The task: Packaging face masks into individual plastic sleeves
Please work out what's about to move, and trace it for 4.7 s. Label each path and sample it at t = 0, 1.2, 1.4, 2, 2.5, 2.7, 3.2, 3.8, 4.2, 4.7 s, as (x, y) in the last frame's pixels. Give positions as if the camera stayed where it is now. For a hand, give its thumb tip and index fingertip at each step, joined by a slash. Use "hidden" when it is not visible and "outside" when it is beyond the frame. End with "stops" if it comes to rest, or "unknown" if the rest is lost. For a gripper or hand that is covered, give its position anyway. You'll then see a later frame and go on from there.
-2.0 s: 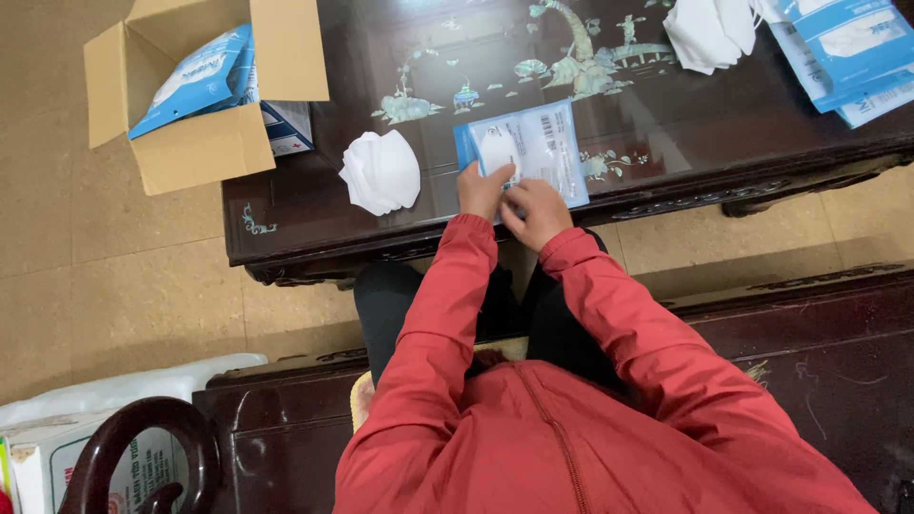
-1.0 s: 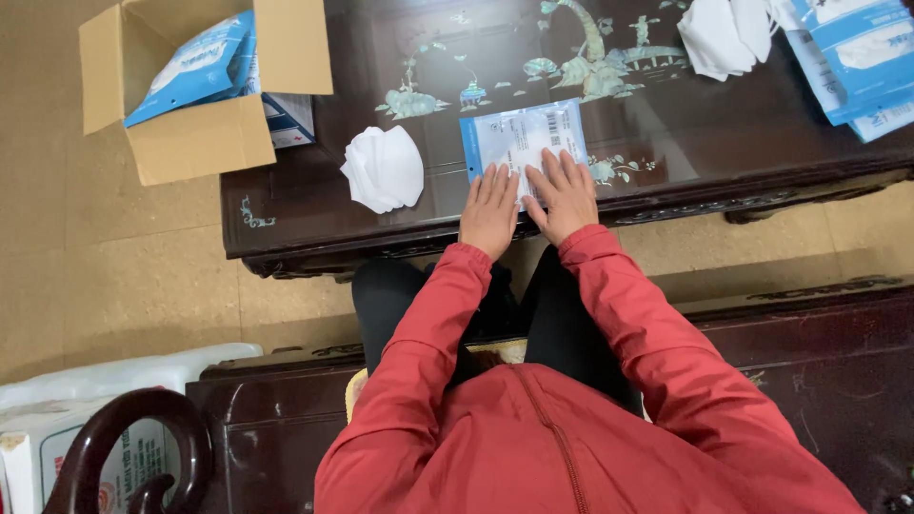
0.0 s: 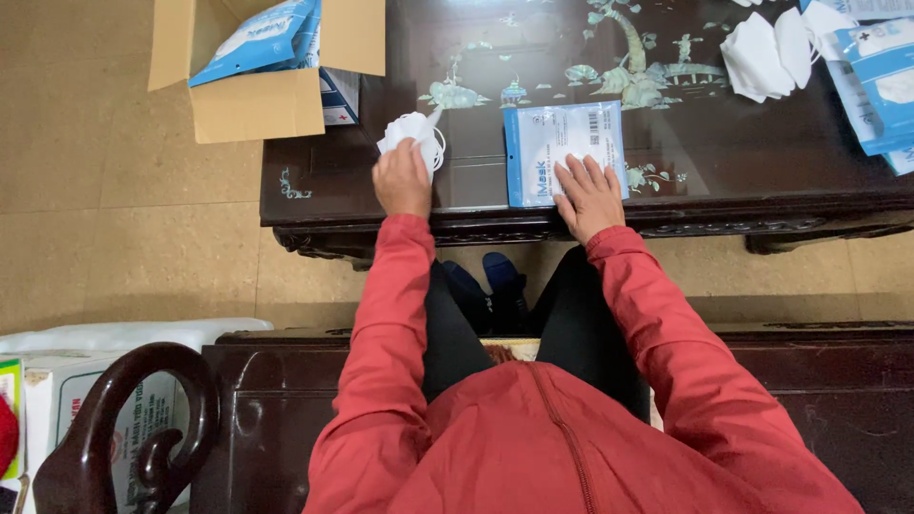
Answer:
white folded face mask: (410, 144) (522, 246) (521, 246) (484, 184) (505, 164) (509, 158) (521, 159) hidden hidden hidden
left hand: (416, 149)/(411, 142) (526, 245)/(518, 240) (523, 242)/(505, 229) (499, 176)/(491, 175) (511, 165)/(495, 160) (512, 159)/(494, 154) (512, 148)/(515, 160) (521, 158)/(501, 143) (539, 207)/(545, 173) (456, 173)/(454, 149)
right hand: (555, 196)/(555, 166) (541, 263)/(546, 236) (541, 252)/(544, 231) (517, 189)/(539, 171) (530, 183)/(538, 184) (528, 183)/(534, 186) (523, 193)/(526, 196) (543, 198)/(543, 169) (546, 200)/(547, 169) (547, 201)/(551, 167)

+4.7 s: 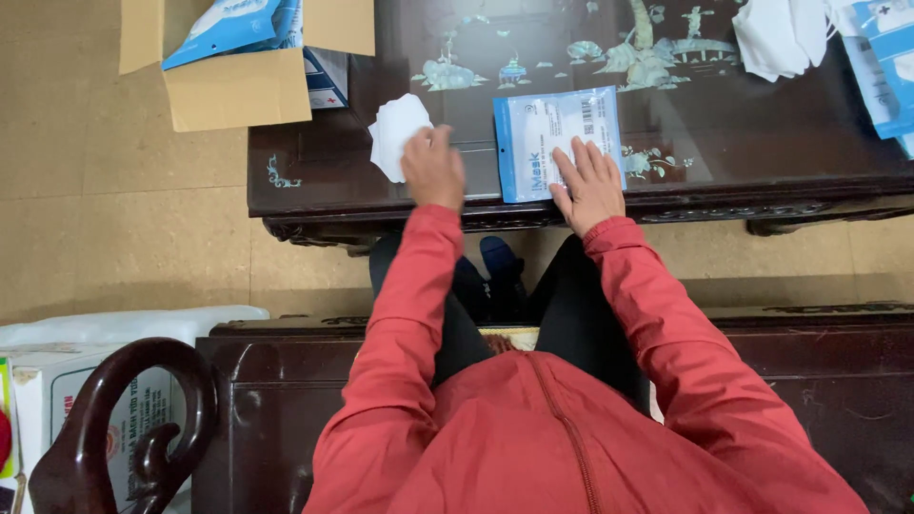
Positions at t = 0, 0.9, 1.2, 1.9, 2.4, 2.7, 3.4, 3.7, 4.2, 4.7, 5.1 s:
white folded face mask: (400, 136) (446, 149) (517, 215) (508, 247) (512, 254) (494, 247) (495, 160) (501, 156) (508, 154) (523, 150) hidden
left hand: (455, 157)/(452, 132) (413, 165)/(412, 156) (485, 215)/(483, 201) (507, 244)/(503, 236) (518, 249)/(514, 237) (502, 244)/(496, 239) (504, 160)/(495, 157) (507, 158)/(496, 151) (512, 155)/(503, 148) (537, 155)/(516, 152) (532, 148)/(521, 135)
right hand: (550, 186)/(555, 150) (550, 179)/(558, 142) (530, 212)/(532, 191) (533, 259)/(533, 230) (530, 258)/(542, 228) (529, 239)/(536, 216) (525, 175)/(533, 178) (528, 176)/(532, 180) (521, 181)/(526, 184) (533, 184)/(534, 180) (554, 183)/(572, 151)

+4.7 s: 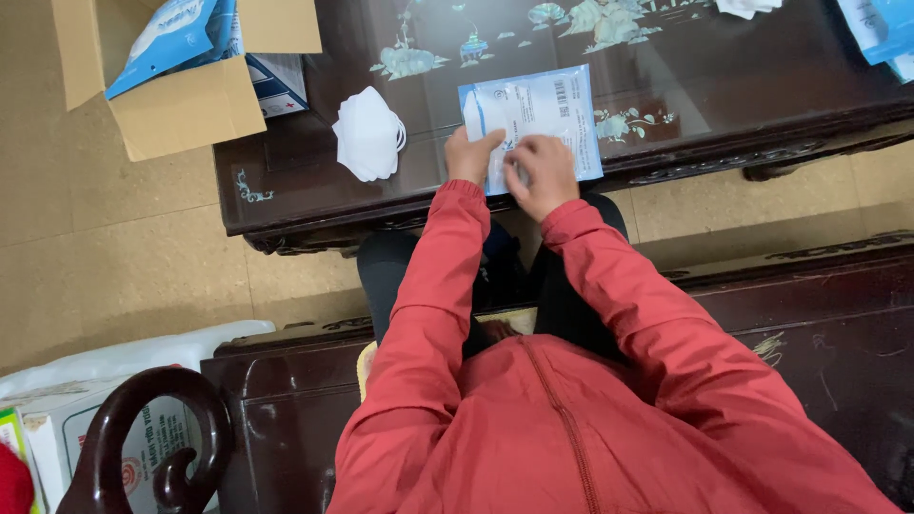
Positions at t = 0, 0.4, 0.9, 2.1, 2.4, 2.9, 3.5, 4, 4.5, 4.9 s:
blue and clear plastic mask sleeve: (530, 130) (518, 119) (526, 109) (526, 109) (526, 109) (526, 109) (526, 109) (526, 109) (528, 101) (532, 98)
white folded face mask: (367, 134) (367, 134) (367, 134) (360, 136) (349, 123) (502, 228) (489, 229) (491, 234) (455, 162) (473, 129)
left hand: (509, 134)/(488, 133) (503, 128)/(491, 115) (514, 170)/(517, 135) (366, 143)/(355, 135) (338, 149)/(331, 137) (491, 224)/(484, 206) (493, 225)/(486, 220) (494, 227)/(487, 211) (465, 154)/(453, 147) (483, 126)/(468, 120)
right hand: (507, 166)/(509, 161) (529, 162)/(543, 126) (524, 163)/(531, 127) (518, 171)/(518, 133) (516, 167)/(521, 129) (513, 223)/(516, 210) (509, 246)/(515, 215) (503, 244)/(514, 210) (482, 153)/(504, 140) (502, 151)/(505, 151)

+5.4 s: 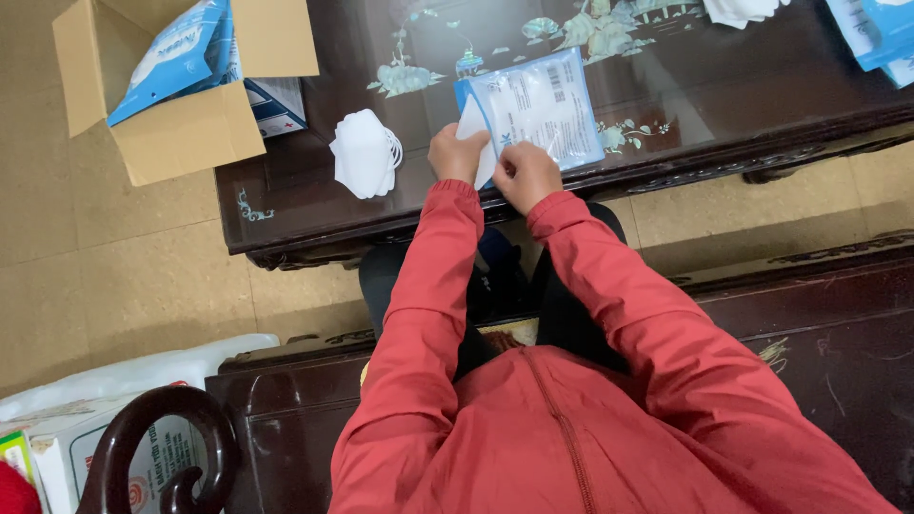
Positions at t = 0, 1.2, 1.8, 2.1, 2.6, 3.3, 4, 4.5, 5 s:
blue and clear plastic mask sleeve: (530, 116) (513, 128) (517, 125) stops
white folded face mask: (364, 153) (364, 153) (364, 153) (364, 153) (359, 153) (434, 165) (466, 199) (473, 209) (444, 152)
left hand: (492, 135)/(470, 132) (486, 146)/(465, 116) (467, 167)/(473, 146) (387, 167)/(364, 157) (380, 170)/(366, 169) (401, 173)/(399, 162) (478, 194)/(468, 190) (484, 196)/(479, 190) (457, 145)/(446, 148)
right hand: (498, 166)/(505, 171) (521, 167)/(530, 129) (521, 175)/(515, 139) (520, 175)/(514, 139) (519, 174)/(514, 139) (503, 157)/(511, 114) (494, 230)/(500, 190) (495, 206)/(499, 187) (475, 156)/(494, 146)

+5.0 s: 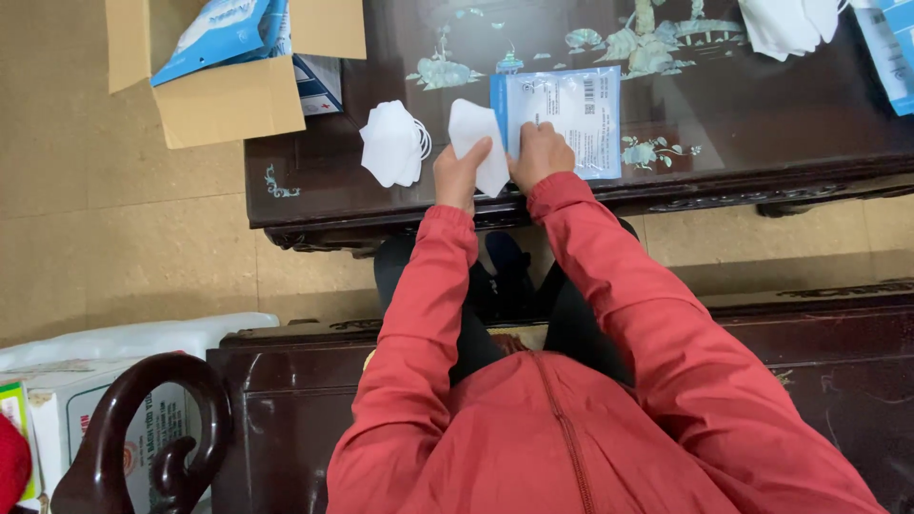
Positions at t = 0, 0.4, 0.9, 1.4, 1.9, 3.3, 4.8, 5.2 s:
white folded face mask: (478, 146) (491, 141) (499, 126) (521, 120) hidden hidden hidden hidden
white folded face mask: (391, 143) (391, 143) (391, 143) (391, 143) (391, 143) (389, 139) (509, 246) (517, 242)
left hand: (491, 140)/(478, 143) (505, 141)/(488, 138) (511, 122)/(495, 119) (526, 125)/(506, 119) (514, 120)/(498, 108) (409, 161)/(389, 150) (517, 236)/(508, 231) (520, 235)/(504, 224)
right hand: (506, 154)/(525, 146) (520, 152)/(525, 154) (516, 155)/(522, 160) (514, 161)/(522, 163) (554, 163)/(557, 136) (561, 164)/(561, 132) (533, 275)/(549, 232) (536, 252)/(550, 221)

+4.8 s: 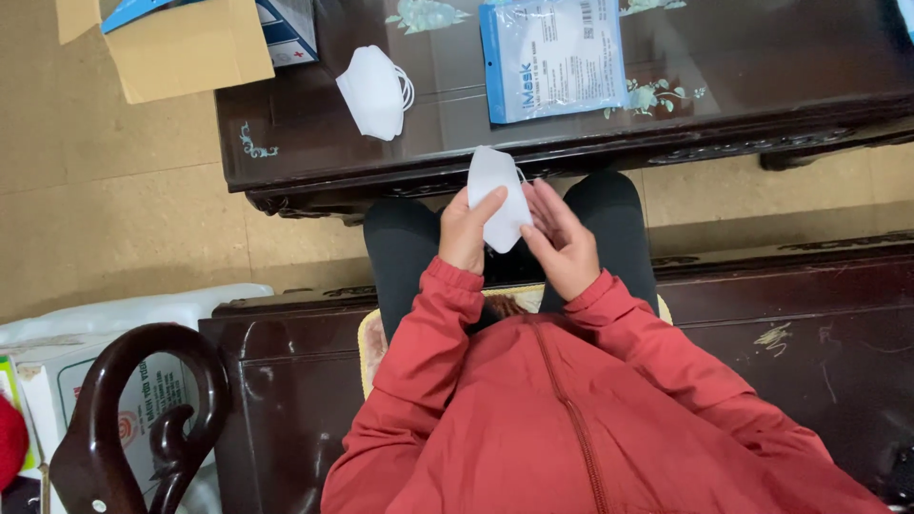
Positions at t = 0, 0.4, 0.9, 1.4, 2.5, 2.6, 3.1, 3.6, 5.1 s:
white folded face mask: (497, 197) (506, 194) (478, 151) (483, 81) (512, 57) (516, 56) hidden hidden hidden
white folded face mask: (373, 93) (373, 93) (373, 93) (373, 93) (373, 93) (373, 93) (373, 93) (373, 93) (358, 62)
left hand: (506, 190)/(498, 185) (509, 188)/(494, 178) (481, 151)/(472, 146) (489, 83)/(479, 76) (520, 52)/(513, 50) (531, 60)/(515, 51) (511, 63)/(483, 38) (537, 113)/(532, 73) (343, 84)/(338, 75)
right hand: (524, 229)/(539, 182) (527, 206)/(541, 173) (513, 136)/(523, 114) (508, 99)/(519, 103) (506, 105)/(514, 108) (506, 105)/(515, 108) (555, 103)/(570, 63) (554, 112)/(575, 68) (546, 117)/(551, 73)

